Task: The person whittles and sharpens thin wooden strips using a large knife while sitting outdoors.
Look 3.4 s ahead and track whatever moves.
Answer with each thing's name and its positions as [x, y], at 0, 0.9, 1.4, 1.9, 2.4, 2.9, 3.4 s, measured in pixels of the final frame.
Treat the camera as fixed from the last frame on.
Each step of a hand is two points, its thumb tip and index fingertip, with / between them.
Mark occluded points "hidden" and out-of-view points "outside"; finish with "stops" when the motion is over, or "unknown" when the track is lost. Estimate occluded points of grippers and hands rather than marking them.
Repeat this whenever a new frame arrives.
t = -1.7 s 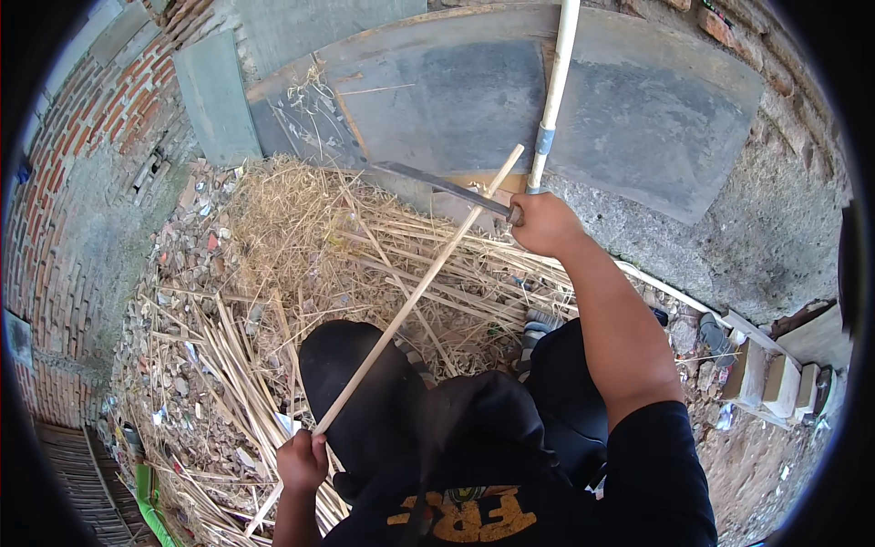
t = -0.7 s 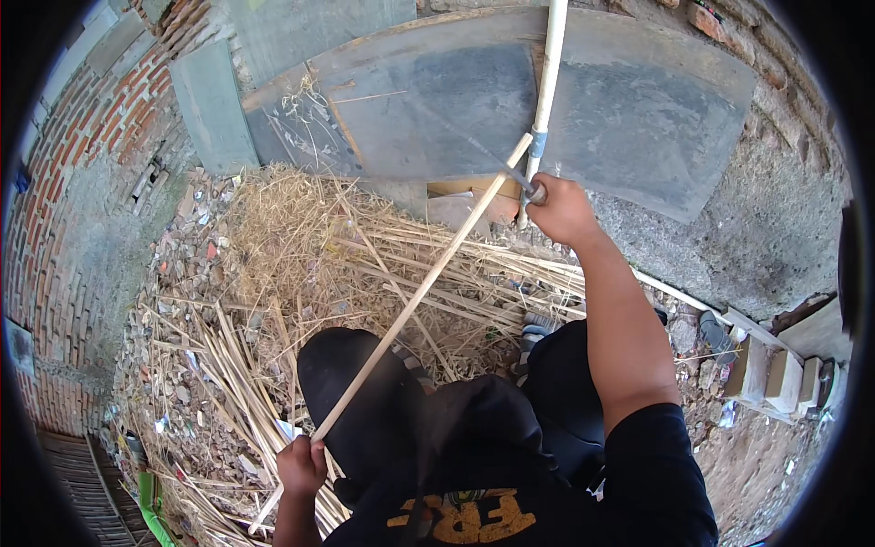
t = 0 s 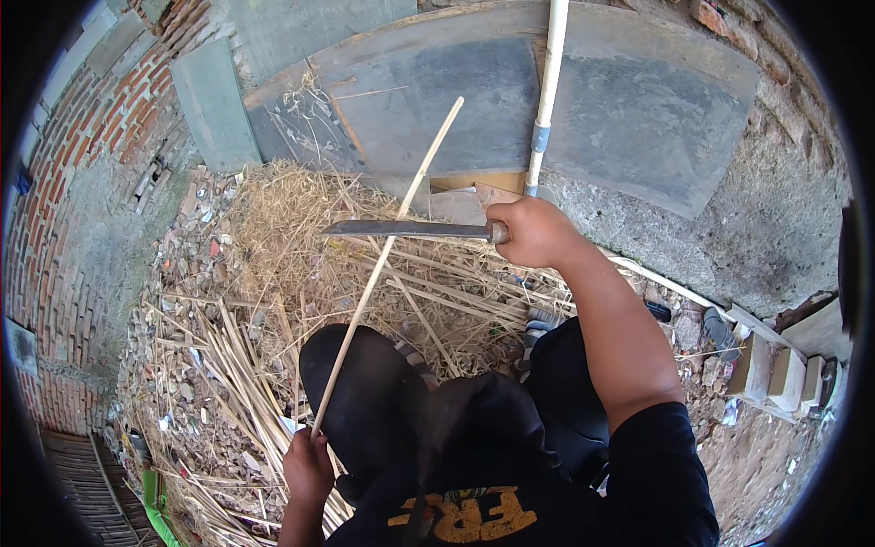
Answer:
large knife with long steel blade: [414, 228] [424, 217] [434, 198] [403, 237] [409, 243] [441, 191] [450, 191]
long thin pale wooden strip: [373, 280] [416, 304] [418, 302] [412, 295] [420, 307] [414, 291] [412, 294]
left hand: [322, 438]/[313, 435] [324, 433]/[323, 447] [321, 433]/[321, 448] [320, 436]/[321, 452] [322, 433]/[321, 445] stops
right hand: [507, 244]/[499, 228] [499, 248]/[496, 236] [508, 234]/[504, 226] [494, 254]/[491, 243] [503, 250]/[499, 239] [520, 240]/[514, 230] [525, 227]/[520, 219]

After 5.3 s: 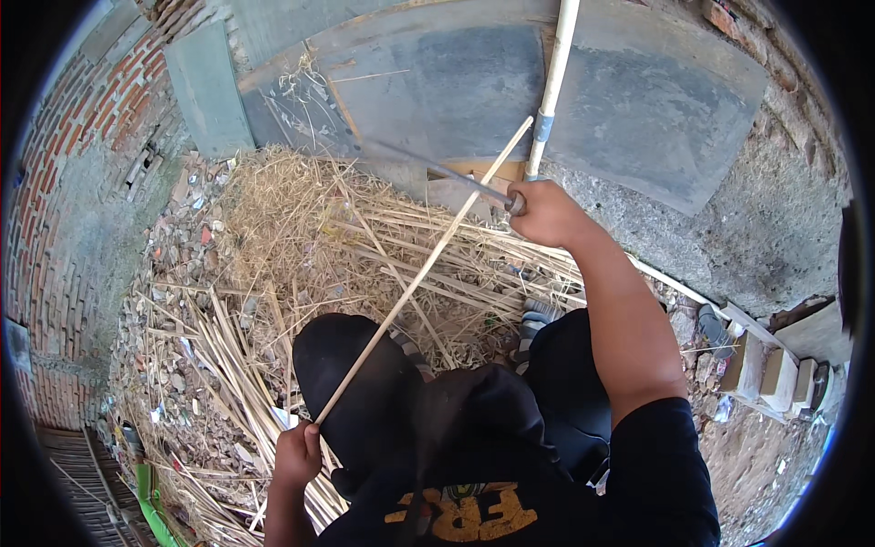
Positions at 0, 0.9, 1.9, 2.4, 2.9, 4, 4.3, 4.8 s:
large knife with long steel blade: [444, 170] [468, 138] [390, 260] [432, 196] [427, 195] [407, 236] [420, 204] [400, 238]
left hand: [314, 424]/[315, 439] [311, 427]/[315, 449] [332, 425]/[322, 441] [332, 421]/[323, 438] [330, 421]/[322, 440] stops
right hand: [517, 218]/[514, 208] [517, 195]/[530, 187] [483, 268]/[474, 252] [497, 245]/[494, 235] [498, 236]/[500, 222] [498, 249]/[496, 239] [500, 228]/[501, 222] [493, 253]/[486, 233]

